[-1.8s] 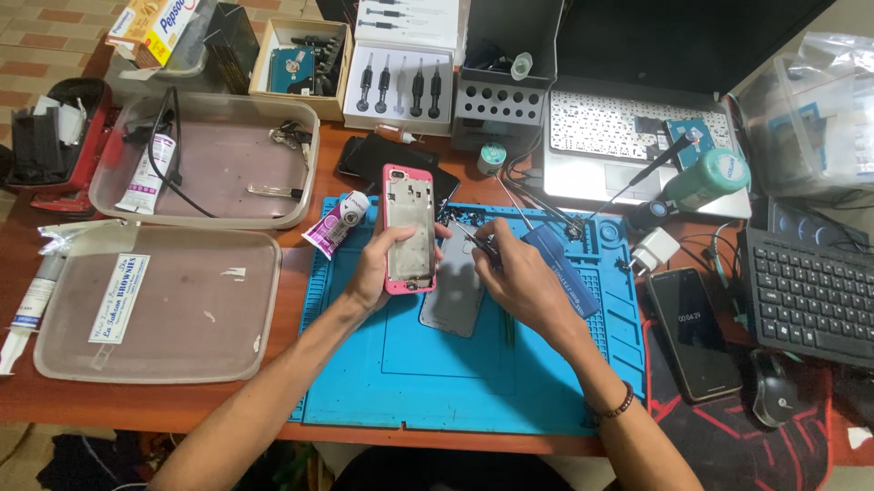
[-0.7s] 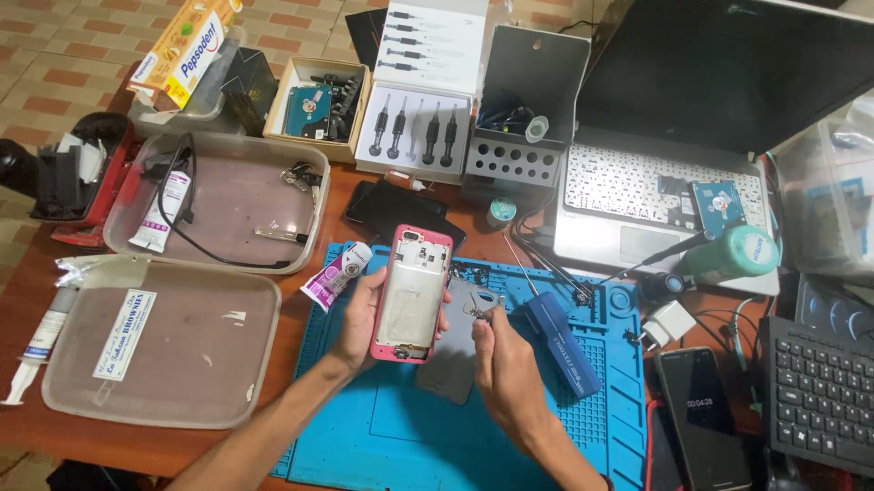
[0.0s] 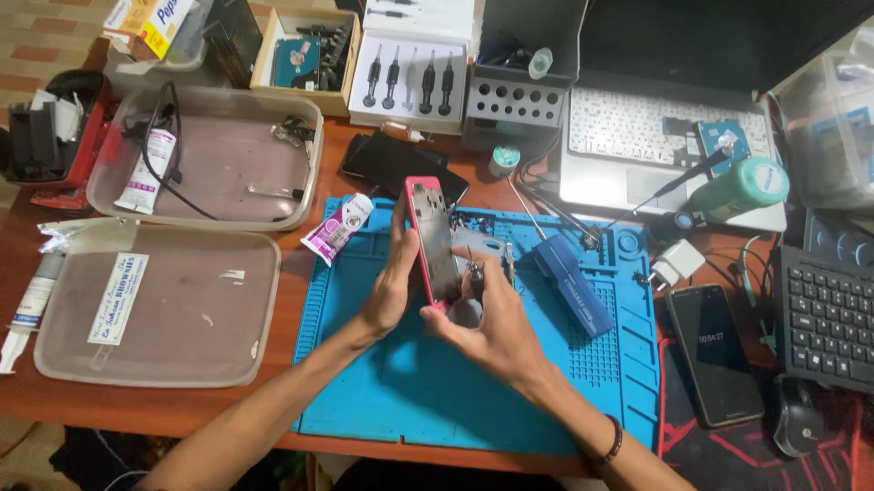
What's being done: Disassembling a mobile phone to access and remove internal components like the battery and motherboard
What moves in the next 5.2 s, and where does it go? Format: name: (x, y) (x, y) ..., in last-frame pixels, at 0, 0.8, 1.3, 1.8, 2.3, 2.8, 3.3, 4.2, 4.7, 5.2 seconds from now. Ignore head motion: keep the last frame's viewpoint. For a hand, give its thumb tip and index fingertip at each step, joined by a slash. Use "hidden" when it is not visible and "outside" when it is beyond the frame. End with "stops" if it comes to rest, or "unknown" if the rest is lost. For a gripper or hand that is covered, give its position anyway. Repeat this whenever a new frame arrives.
pink phone midframe: (433, 245) (439, 237) (443, 238) (440, 234) (462, 226) (467, 216) (420, 249) (432, 274) (436, 281) (433, 261)
black phone body with screen and motherboard: hidden (434, 251) (433, 251) (429, 244) (431, 241) (430, 242) (417, 252) (429, 274) (432, 278) (428, 262)
black precision screwdriver: (475, 277) (500, 268) (508, 271) (503, 270) (539, 247) (554, 240) (533, 264) (557, 259) (560, 259) (529, 252)
left hand: (414, 234)/(407, 191) (438, 258)/(406, 179) (436, 264)/(407, 178) (428, 260)/(402, 178) (425, 265)/(406, 180) (424, 267)/(404, 178) (391, 249)/(437, 215) (396, 270)/(453, 244) (405, 273)/(462, 245) (398, 267)/(436, 219)
right hand: (419, 318)/(453, 256) (455, 304)/(479, 283) (464, 305)/(487, 281) (453, 307)/(481, 279) (505, 272)/(515, 251) (517, 265)/(530, 245) (483, 276)/(507, 269) (505, 261)/(533, 267) (511, 261)/(540, 268) (514, 254)/(512, 253)

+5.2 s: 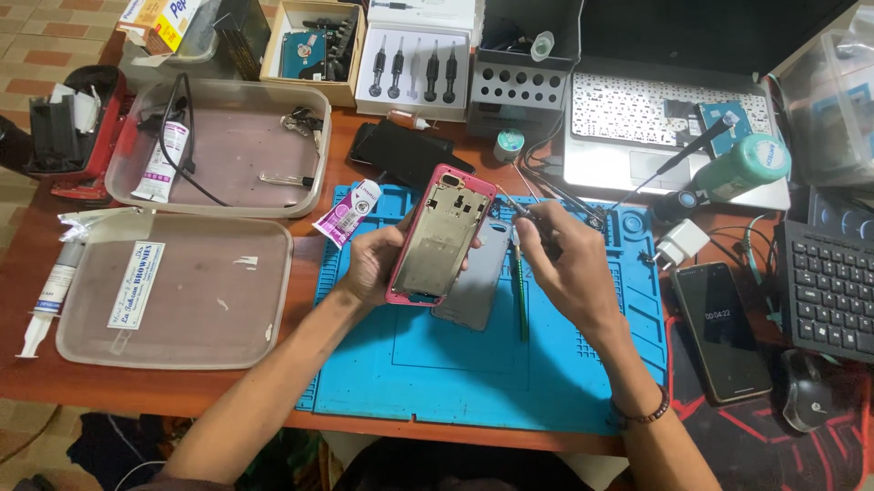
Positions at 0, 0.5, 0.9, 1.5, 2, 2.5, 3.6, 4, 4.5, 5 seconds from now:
pink phone midframe: (441, 236) (448, 242) (462, 251) (454, 245) (447, 234) (437, 244) (437, 250) (481, 253) (512, 245) (478, 288)
black phone body with screen and motherboard: (436, 236) (416, 246) (443, 243) (425, 245) (416, 238) hidden hidden (462, 247) (471, 245) (422, 213)
black precision screwdriver: (535, 224) (540, 232) (536, 228) (528, 234) (549, 228) (568, 219) (566, 218) (566, 228) (545, 241) (544, 233)
left hand: (406, 241)/(444, 194) (408, 254)/(436, 202) (439, 270)/(476, 198) (427, 252)/(462, 191) (420, 239)/(449, 184) (405, 237)/(465, 213) (402, 254)/(465, 217) (458, 265)/(484, 214) (465, 269)/(502, 241) (418, 218)/(432, 172)
right hand: (521, 225)/(518, 227) (517, 228)/(522, 217) (540, 216)/(528, 260) (503, 249)/(534, 214) (524, 224)/(534, 212) (564, 215)/(550, 214) (557, 214)/(548, 211) (521, 224)/(504, 218) (512, 251)/(496, 223) (522, 233)/(504, 230)

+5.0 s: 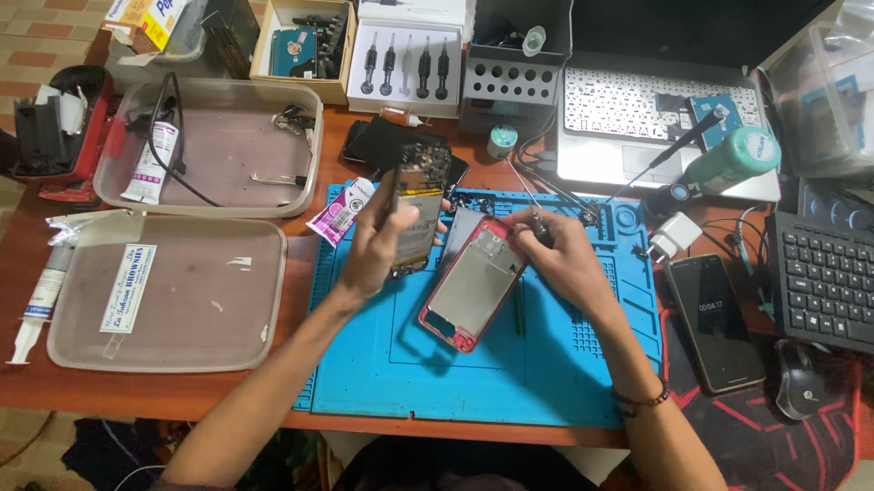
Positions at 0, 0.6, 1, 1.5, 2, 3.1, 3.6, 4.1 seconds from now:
pink phone midframe: (474, 284) (458, 308) stops
black phone body with screen and motherboard: (417, 210) (435, 230) (444, 243) (425, 216) (412, 207) (408, 205) (450, 248) (452, 250)
phone battery with yellow edges: (415, 225) (430, 246) (438, 257) (433, 251) (449, 243) (460, 296) (464, 305) (464, 305)
black precision screwdriver: (539, 228) (515, 249) (513, 252) (520, 255) (512, 261) (493, 264) (516, 258) (512, 262)
left hand: (413, 215)/(426, 169) (423, 206)/(460, 199) (431, 213)/(473, 218) (430, 188)/(446, 180) (386, 184)/(418, 168) (377, 178)/(432, 182) (434, 222)/(477, 228) (443, 235)/(476, 221)
right hand: (517, 229)/(500, 226) (479, 239)/(481, 209) (506, 242)/(484, 232) (488, 241)/(485, 235) (472, 258)/(481, 253) (467, 270)/(468, 260) (477, 244)/(482, 228) (477, 242)/(477, 236)

